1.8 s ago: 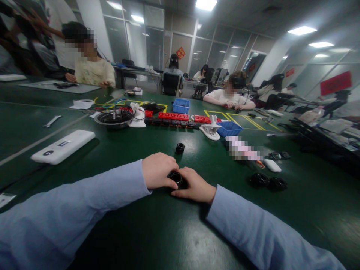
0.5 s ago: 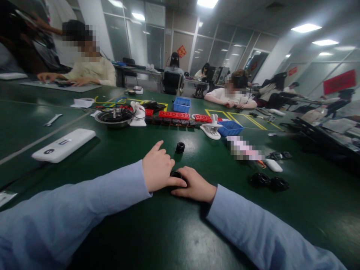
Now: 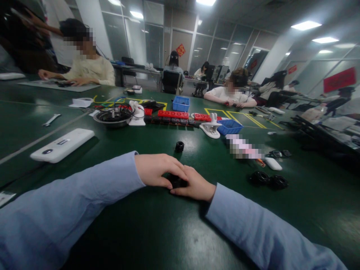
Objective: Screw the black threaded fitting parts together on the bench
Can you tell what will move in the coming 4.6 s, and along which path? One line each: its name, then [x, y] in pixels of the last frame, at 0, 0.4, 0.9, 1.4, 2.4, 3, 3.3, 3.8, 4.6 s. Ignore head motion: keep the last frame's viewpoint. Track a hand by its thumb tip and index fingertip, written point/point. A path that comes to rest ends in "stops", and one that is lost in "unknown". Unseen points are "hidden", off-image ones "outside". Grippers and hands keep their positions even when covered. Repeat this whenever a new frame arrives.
left hand: [171, 186]/[187, 182] [171, 183]/[184, 184] [175, 186]/[183, 180] [180, 185]/[178, 175] [186, 183]/[179, 169] [187, 181]/[179, 167] [168, 188]/[181, 174] [169, 183]/[181, 176] [172, 184]/[176, 173]

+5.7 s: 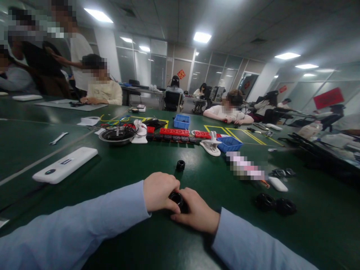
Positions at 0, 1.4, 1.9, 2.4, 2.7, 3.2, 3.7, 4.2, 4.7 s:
left hand: [178, 212]/[173, 195] [173, 212]/[182, 197] [182, 213]/[175, 195] [189, 211]/[172, 197] [192, 212]/[171, 194] [178, 206]/[183, 190] [170, 208]/[186, 198] [172, 209]/[180, 195] [182, 208]/[172, 196]

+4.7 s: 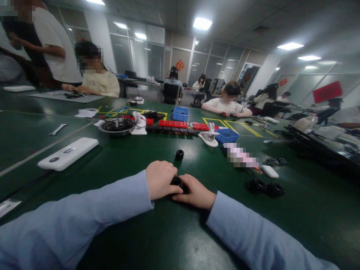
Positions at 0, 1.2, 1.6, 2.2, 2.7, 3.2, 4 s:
left hand: [181, 190]/[172, 180] [170, 190]/[186, 185] [171, 190]/[186, 183] [175, 191]/[182, 181] [180, 192]/[175, 180] [188, 189]/[172, 178] [180, 182]/[179, 173]
right hand: [173, 200]/[175, 190] [173, 200]/[170, 184] [173, 200]/[169, 183] [173, 200]/[171, 183] [172, 200]/[172, 187] [173, 200]/[176, 190] [173, 200]/[173, 187]

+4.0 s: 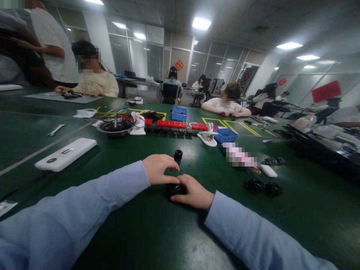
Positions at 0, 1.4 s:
left hand: [178, 182]/[178, 173] [172, 191]/[176, 180]

